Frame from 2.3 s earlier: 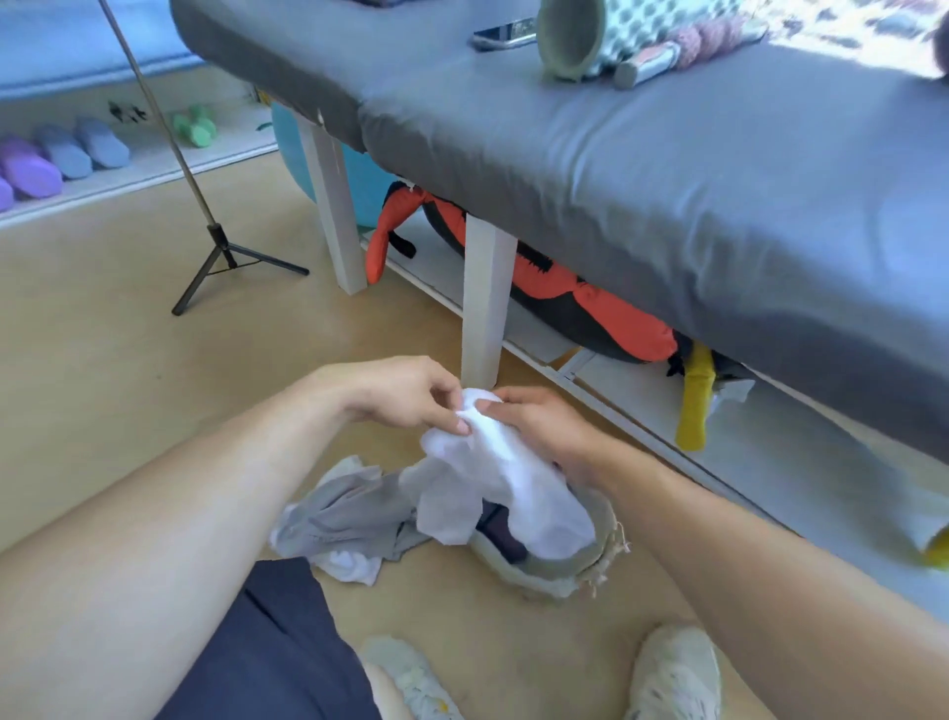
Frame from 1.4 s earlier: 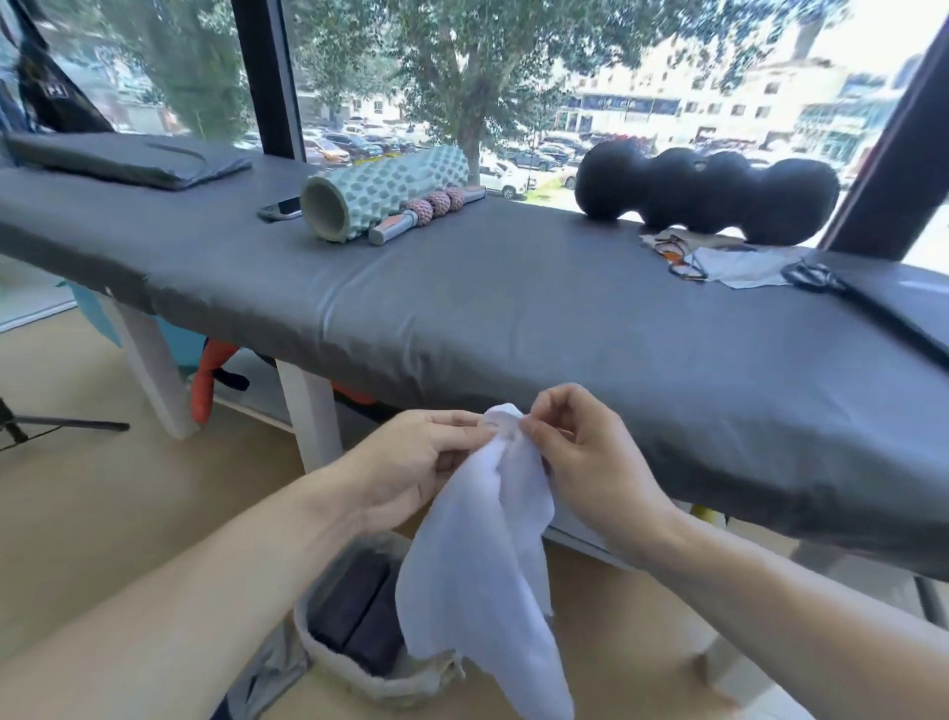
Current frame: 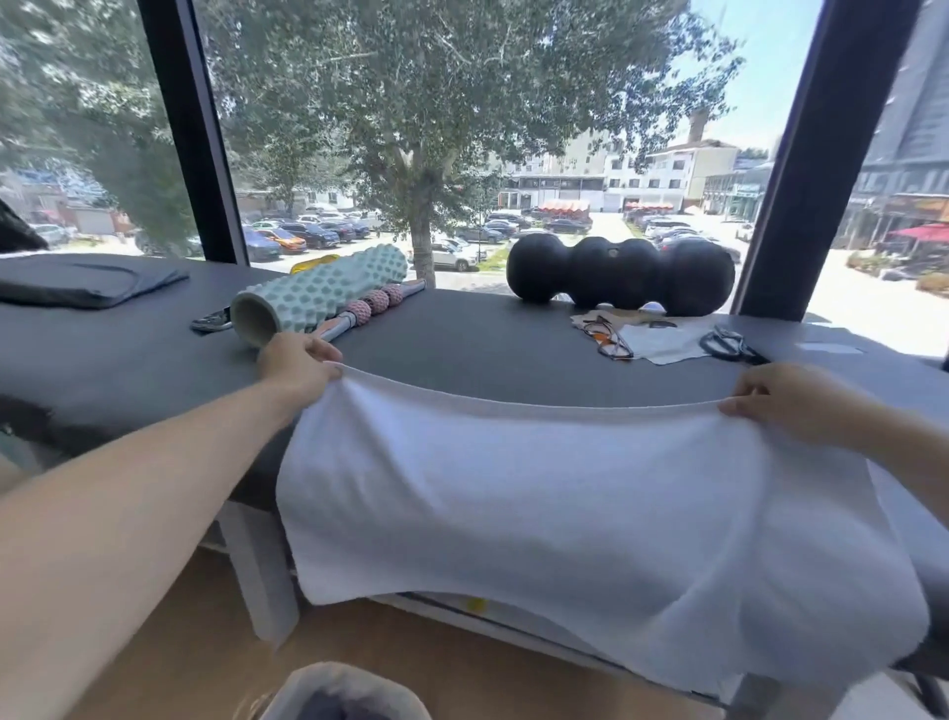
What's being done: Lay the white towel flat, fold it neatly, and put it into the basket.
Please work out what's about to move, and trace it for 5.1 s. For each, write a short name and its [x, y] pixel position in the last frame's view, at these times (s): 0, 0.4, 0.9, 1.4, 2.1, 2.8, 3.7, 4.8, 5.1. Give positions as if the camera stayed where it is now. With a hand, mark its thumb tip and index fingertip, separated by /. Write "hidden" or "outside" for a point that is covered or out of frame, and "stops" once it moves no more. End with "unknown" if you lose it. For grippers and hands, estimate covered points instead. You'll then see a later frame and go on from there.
white towel: [578, 520] [565, 488] [554, 472] [547, 470] [531, 461] [527, 454] [548, 454] [513, 446] [491, 450]
left hand: [341, 372]/[341, 364] [365, 347]/[376, 346] [370, 344]/[371, 342] [434, 378]/[412, 360] [440, 375]/[404, 358] [822, 604]/[802, 502] [929, 514]/[911, 546] [373, 404]/[399, 420] [336, 425]/[357, 441]
right hand: [722, 404]/[747, 417] [709, 398]/[738, 413] [688, 379]/[718, 392] [494, 405]/[501, 378] [620, 395]/[616, 375] [695, 408]/[702, 386] [802, 386]/[799, 390] [497, 301]/[496, 300] [461, 320]/[454, 322]

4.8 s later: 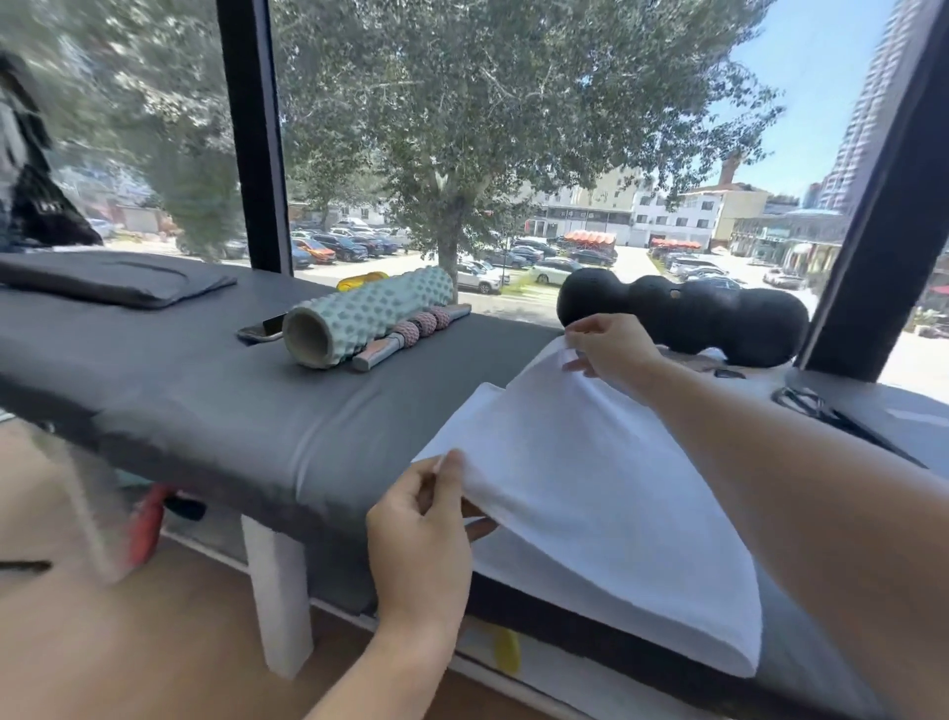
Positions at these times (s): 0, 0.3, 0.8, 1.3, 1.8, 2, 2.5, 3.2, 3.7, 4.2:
white towel: [593, 505] [563, 504] [529, 503] [521, 505] [580, 514] [655, 563] [709, 607] [660, 557] [663, 573] [676, 564]
left hand: [455, 448]/[483, 469] [406, 465]/[427, 485] [394, 507]/[383, 514] [379, 500]/[373, 523] [399, 485]/[391, 510] [439, 478]/[433, 486] [521, 447]/[519, 458] [540, 440]/[549, 396] [586, 427]/[576, 399] [626, 495]/[594, 447]
right hand: [570, 338]/[567, 336] [526, 354]/[517, 355] [498, 387]/[508, 398] [483, 382]/[492, 396] [583, 404]/[593, 417] [695, 469]/[685, 468] [840, 485]/[820, 479] [753, 446]/[752, 438] [689, 474]/[685, 451] [719, 477]/[713, 439]

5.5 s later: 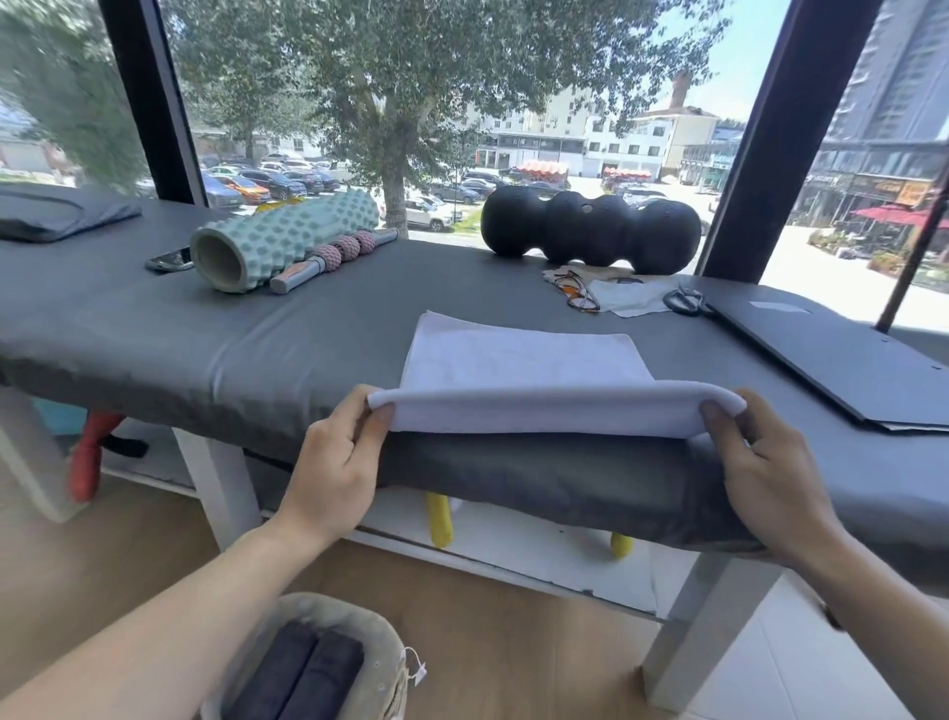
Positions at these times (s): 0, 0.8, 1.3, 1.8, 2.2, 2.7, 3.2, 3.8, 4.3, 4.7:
white towel: [541, 383] [538, 374] [527, 389] [546, 384] [541, 386] [532, 391] [548, 390] [548, 378] [558, 332] [555, 410]
left hand: [386, 403]/[402, 422] [416, 314]/[418, 335] [416, 341]/[412, 341] [497, 344]/[483, 318] [493, 360]/[476, 328] [501, 369]/[489, 342] [496, 369]/[469, 341] [461, 343]/[451, 337] [414, 335]/[429, 327] [475, 334]/[489, 319]
right hand: [708, 405]/[697, 421] [650, 327]/[648, 352] [626, 348]/[642, 366] [617, 331]/[652, 359] [602, 315]/[599, 295] [518, 374]/[520, 344] [594, 366]/[609, 346] [627, 353]/[631, 355] [670, 343]/[696, 328] [650, 336]/[653, 341]

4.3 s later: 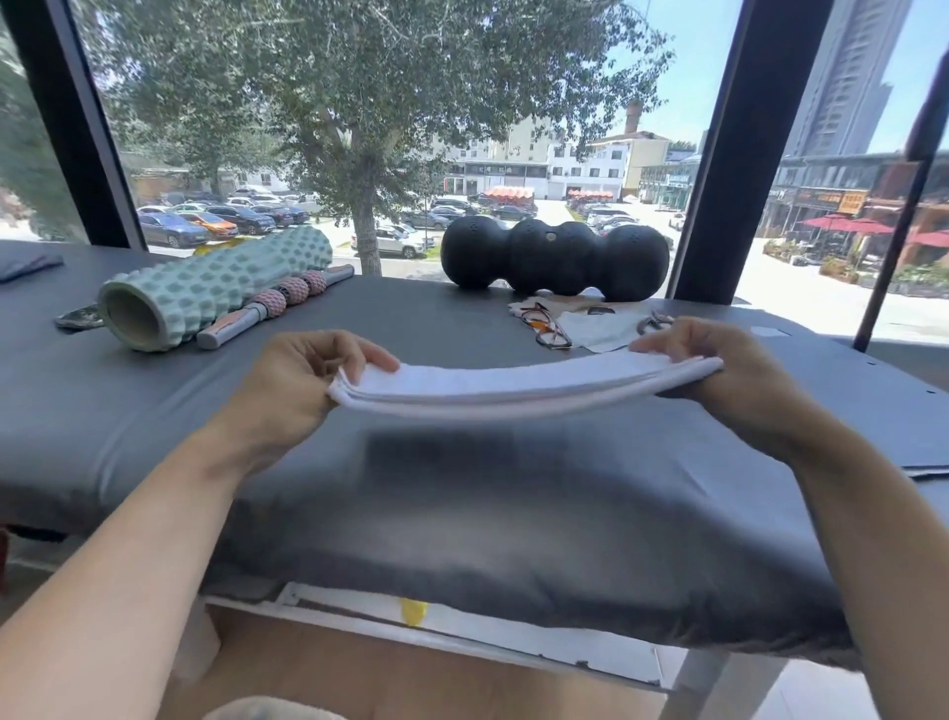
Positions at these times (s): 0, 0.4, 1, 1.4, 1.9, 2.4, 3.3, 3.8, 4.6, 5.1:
white towel: [522, 389] [524, 484] [539, 483] [566, 472] [471, 481] [431, 481] [447, 484] [449, 486] [489, 482] [475, 411]
left hand: [352, 401]/[361, 398] [424, 397]/[440, 378] [517, 548]/[498, 422] [554, 540]/[511, 425] [432, 343]/[461, 408] [402, 407]/[412, 413] [407, 425]/[412, 421] [414, 501]/[398, 449] [456, 462]/[440, 416] [405, 424]/[367, 394]
right hand: [652, 391]/[681, 377] [628, 384]/[632, 389] [616, 445]/[611, 424] [639, 432]/[704, 458] [464, 398]/[471, 359] [413, 438]/[417, 425] [386, 567]/[418, 433] [393, 555]/[421, 435] [486, 473]/[564, 490] [509, 387]/[514, 339]

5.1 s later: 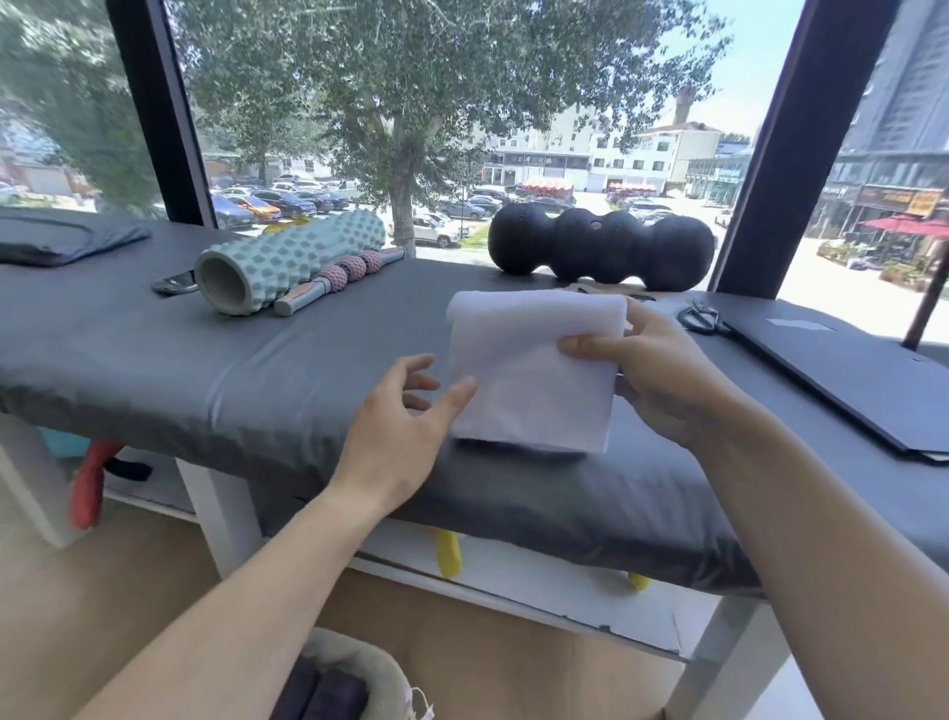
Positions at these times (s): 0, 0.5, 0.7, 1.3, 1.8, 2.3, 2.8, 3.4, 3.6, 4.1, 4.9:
white towel: [534, 368] [538, 393] [535, 400] [536, 394] [540, 423] [541, 428] [535, 411] [530, 413] [533, 412] [509, 399] [335, 536]
left hand: [474, 376]/[437, 353] [496, 341]/[493, 361] [496, 367]/[485, 367] [495, 387]/[484, 368] [462, 415]/[486, 416] [522, 466]/[533, 367] [510, 455]/[516, 381] [514, 442]/[492, 427] [511, 437]/[497, 407] [515, 432]/[504, 376] [325, 444]/[326, 445]
right hand: [563, 351]/[568, 311] [569, 357]/[555, 351] [564, 396]/[552, 368] [577, 401]/[573, 372] [596, 420]/[584, 422] [565, 483]/[548, 382] [555, 449]/[552, 381] [557, 452]/[563, 395] [559, 456]/[564, 395] [542, 395]/[546, 340] [365, 503]/[348, 480]

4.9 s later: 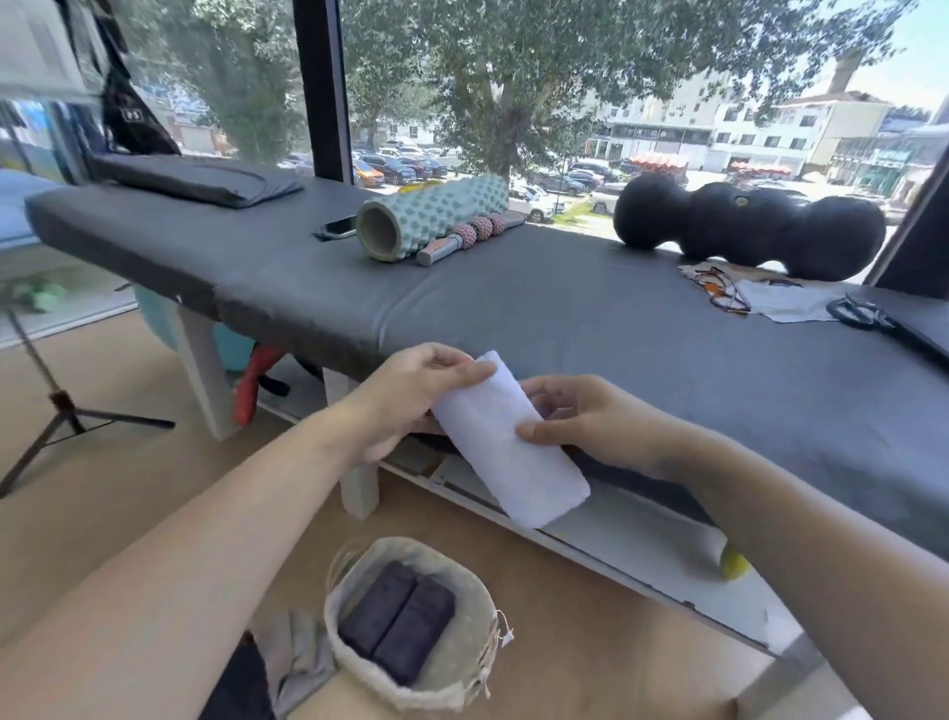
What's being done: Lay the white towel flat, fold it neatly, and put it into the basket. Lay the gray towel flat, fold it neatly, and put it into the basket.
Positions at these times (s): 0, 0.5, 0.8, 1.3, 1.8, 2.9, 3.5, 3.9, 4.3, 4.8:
white towel: [509, 441] [374, 543] [368, 533] [381, 561] [397, 608] [412, 625] [402, 625] [360, 591] stops
gray towel: [294, 658] [294, 658] [294, 658] [294, 658] [294, 658] [294, 658] [294, 658] [294, 658] [205, 683] [197, 677]
left hand: [498, 367]/[486, 373] [398, 499]/[399, 492] [397, 519]/[399, 514] [368, 560]/[362, 540] [373, 553]/[370, 536] [372, 563]/[360, 558] [360, 561]/[357, 544] [309, 560]/[307, 545] [249, 591]/[252, 581] [209, 569]/[252, 563]
right hand: [520, 425]/[503, 404] [430, 525]/[405, 502] [417, 561]/[402, 536] [434, 590]/[410, 579] [437, 625]/[420, 630] [451, 626]/[441, 629] [429, 676]/[435, 635] [360, 611]/[373, 606] [246, 672]/[258, 672] [243, 652]/[234, 647]

